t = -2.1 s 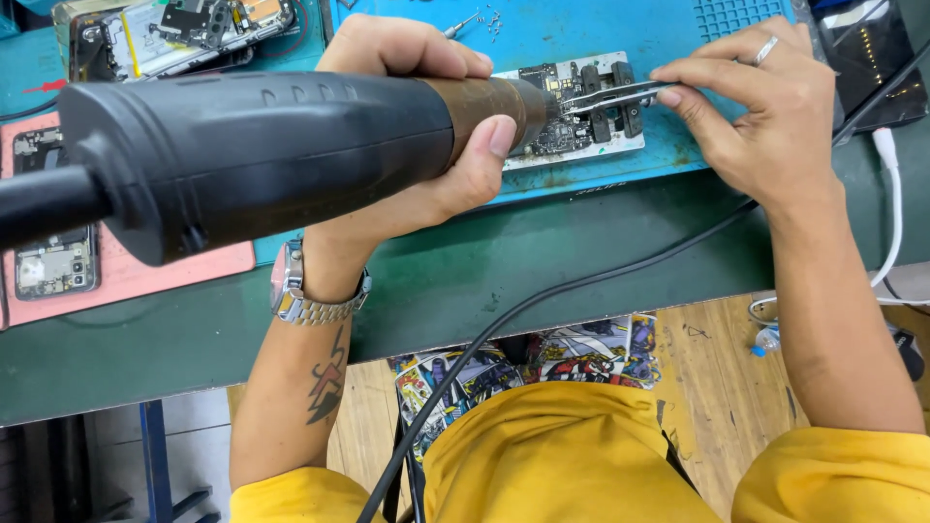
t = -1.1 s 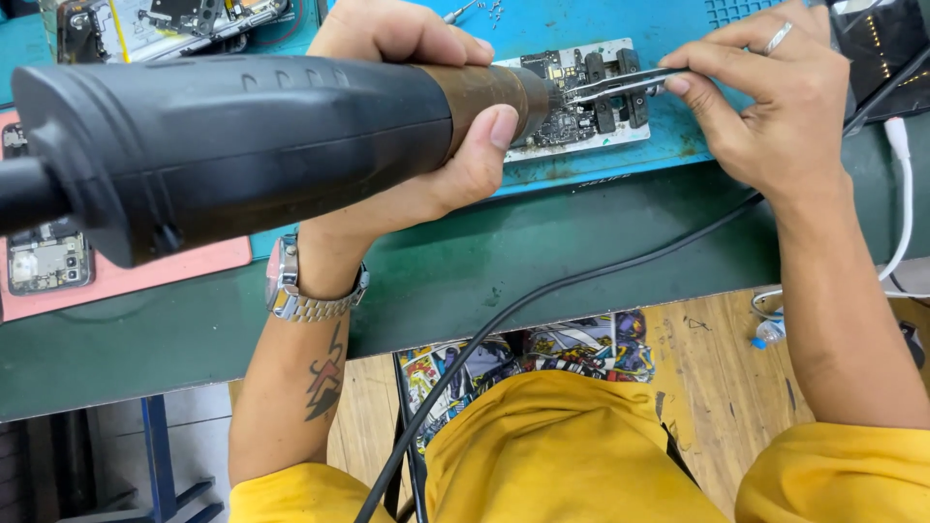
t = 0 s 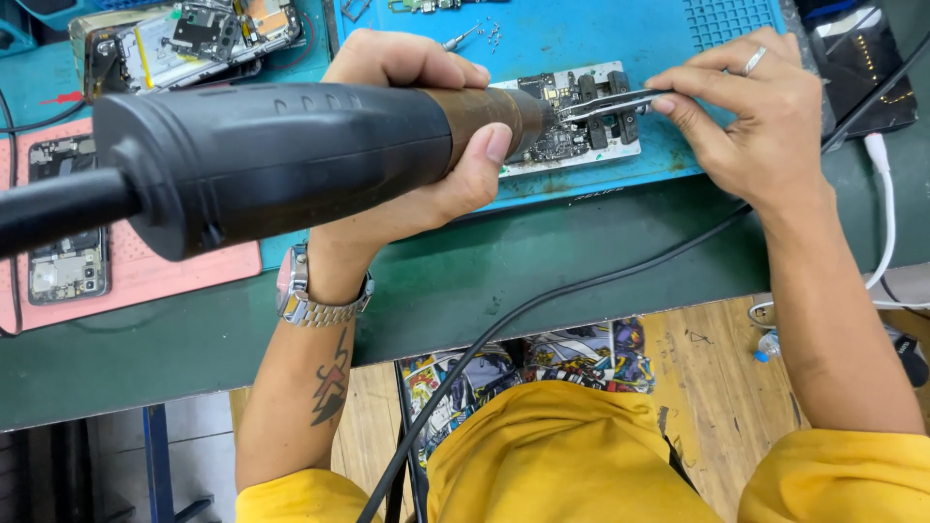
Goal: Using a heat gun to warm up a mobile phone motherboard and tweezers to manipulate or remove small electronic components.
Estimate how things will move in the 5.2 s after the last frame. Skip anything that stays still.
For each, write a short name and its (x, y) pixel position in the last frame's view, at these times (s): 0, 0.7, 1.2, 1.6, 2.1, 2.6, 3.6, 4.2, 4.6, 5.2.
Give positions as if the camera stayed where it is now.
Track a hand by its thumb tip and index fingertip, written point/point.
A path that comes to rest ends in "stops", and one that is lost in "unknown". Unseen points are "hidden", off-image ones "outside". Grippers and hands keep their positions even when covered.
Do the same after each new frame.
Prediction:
black heat gun: (320, 153) (337, 153) (336, 154) (330, 152) (326, 150) (320, 153) (317, 154) (316, 148) (346, 146) (337, 141)

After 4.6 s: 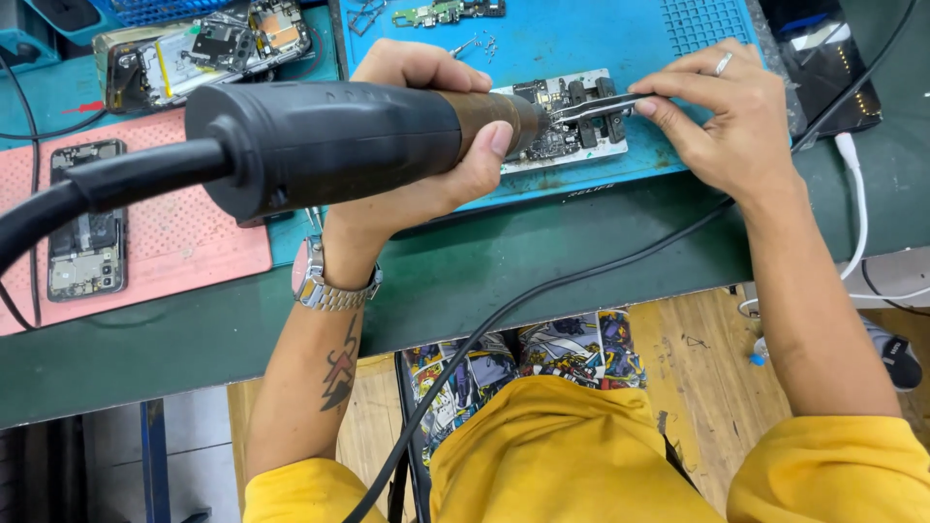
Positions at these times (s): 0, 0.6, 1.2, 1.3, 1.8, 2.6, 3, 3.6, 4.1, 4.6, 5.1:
black heat gun: (357, 139) (350, 135) (350, 124) (353, 126) (353, 128) (394, 121) (411, 109) (352, 134) (352, 126) (348, 129) (335, 125)
metal tweezers: (603, 106) (601, 105) (601, 102) (601, 105) (601, 104) (732, 20) (669, 59) (612, 104) stops
right hand: (637, 102)/(638, 89) (640, 98)/(641, 88) (637, 99)/(638, 86) (638, 100)/(639, 86) (638, 102)/(638, 85) (764, 35)/(734, 43) (692, 63)/(684, 62) (638, 102)/(643, 87) stops

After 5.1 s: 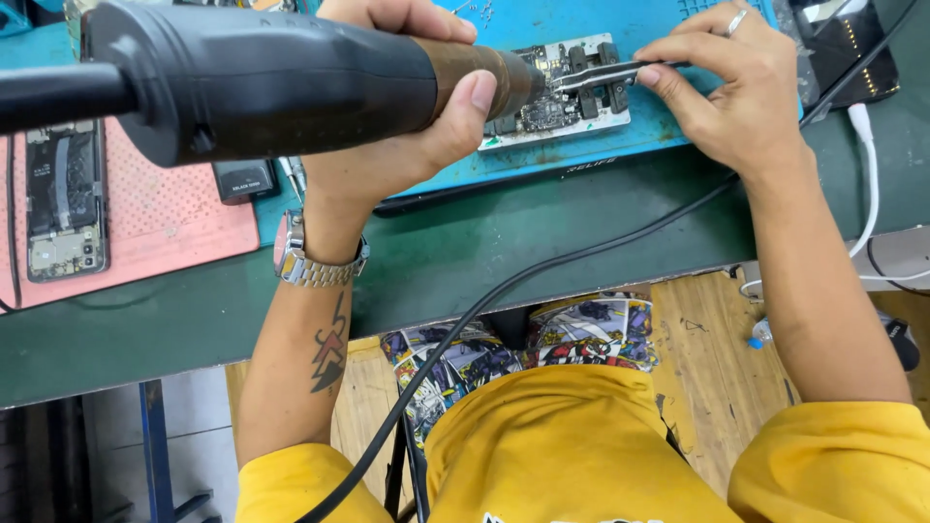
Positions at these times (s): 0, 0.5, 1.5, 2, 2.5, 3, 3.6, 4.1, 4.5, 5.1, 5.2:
black heat gun: (312, 86) (310, 89) (319, 90) (314, 88) (319, 91) (321, 94) (307, 89) (314, 89) (328, 96) (320, 98) (317, 92)
metal tweezers: (613, 74) (612, 76) (613, 74) (614, 73) (613, 74) (612, 77) (611, 76) (612, 72) (665, 27) (627, 67) (627, 66)
left hand: (483, 83)/(444, 37) (485, 85)/(447, 41) (487, 87)/(447, 40) (488, 82)/(453, 41) (493, 86)/(462, 43) (488, 87)/(449, 39) stops
right hand: (643, 70)/(646, 56) (642, 69)/(645, 56) (645, 70)/(649, 57) (649, 58)/(652, 59) (647, 59)/(651, 59) (646, 64)/(652, 60) (645, 66)/(651, 57) (645, 67)/(652, 58) (693, 25)/(702, 10) (660, 56)/(668, 45) (660, 57)/(665, 47)

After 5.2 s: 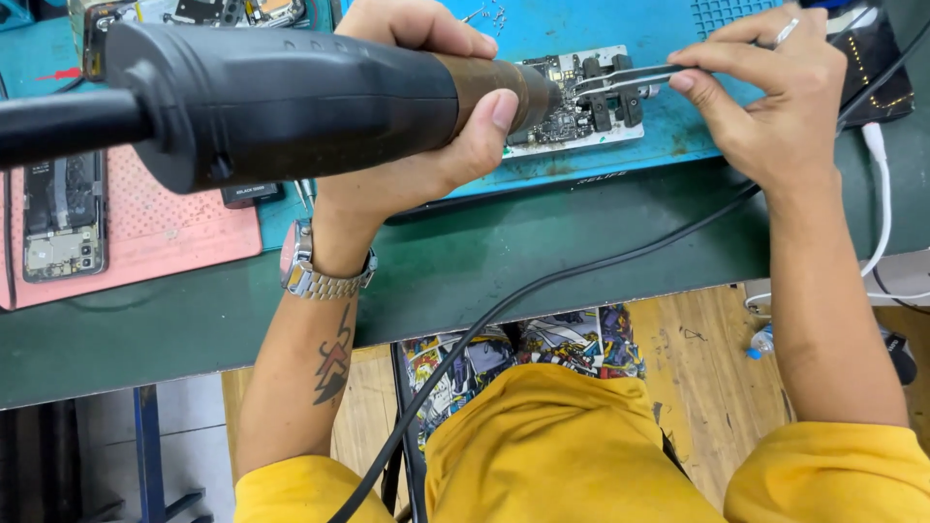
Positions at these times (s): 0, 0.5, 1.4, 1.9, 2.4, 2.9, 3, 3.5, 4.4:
right hand: (673, 71)/(679, 60) (663, 76)/(671, 65) (660, 76)/(666, 66) stops

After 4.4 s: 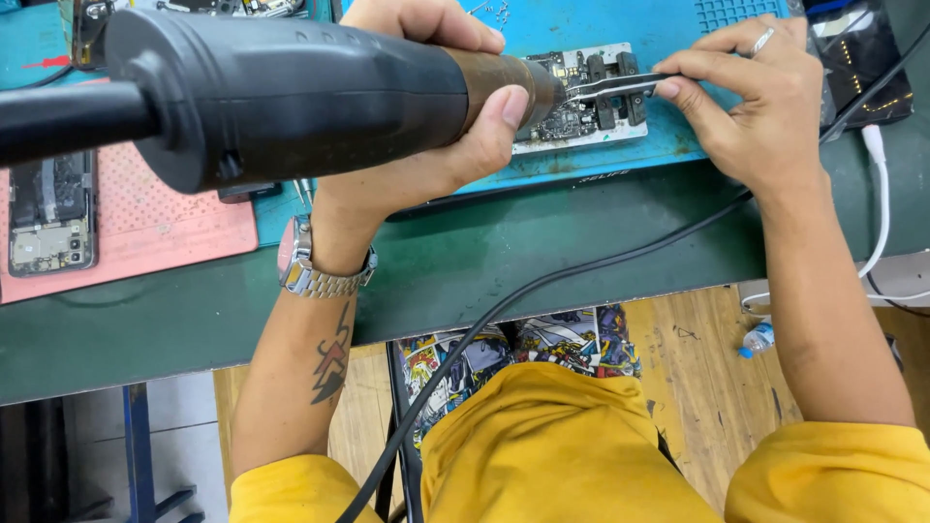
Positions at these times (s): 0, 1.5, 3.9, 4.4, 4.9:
metal tweezers: (626, 84) (624, 88) (671, 62) (645, 74) (642, 74)
right hand: (660, 82)/(665, 71) (661, 81)/(664, 72) (697, 61)/(696, 48) (675, 74)/(677, 59) (671, 75)/(672, 60)

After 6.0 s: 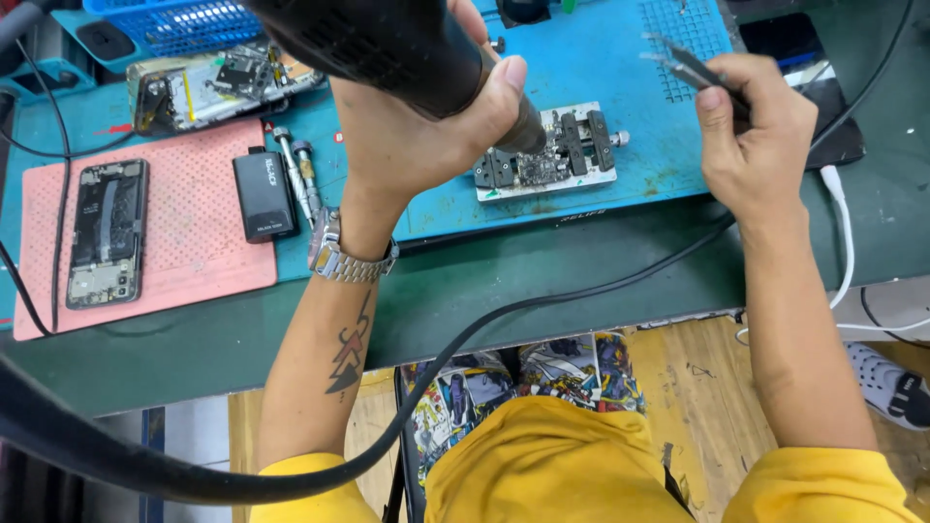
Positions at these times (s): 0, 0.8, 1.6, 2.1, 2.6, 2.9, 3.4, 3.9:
metal tweezers: (697, 73) (658, 97) (596, 140) stops
right hand: (709, 93)/(706, 77) (673, 106)/(676, 98) (628, 139)/(623, 129) stops

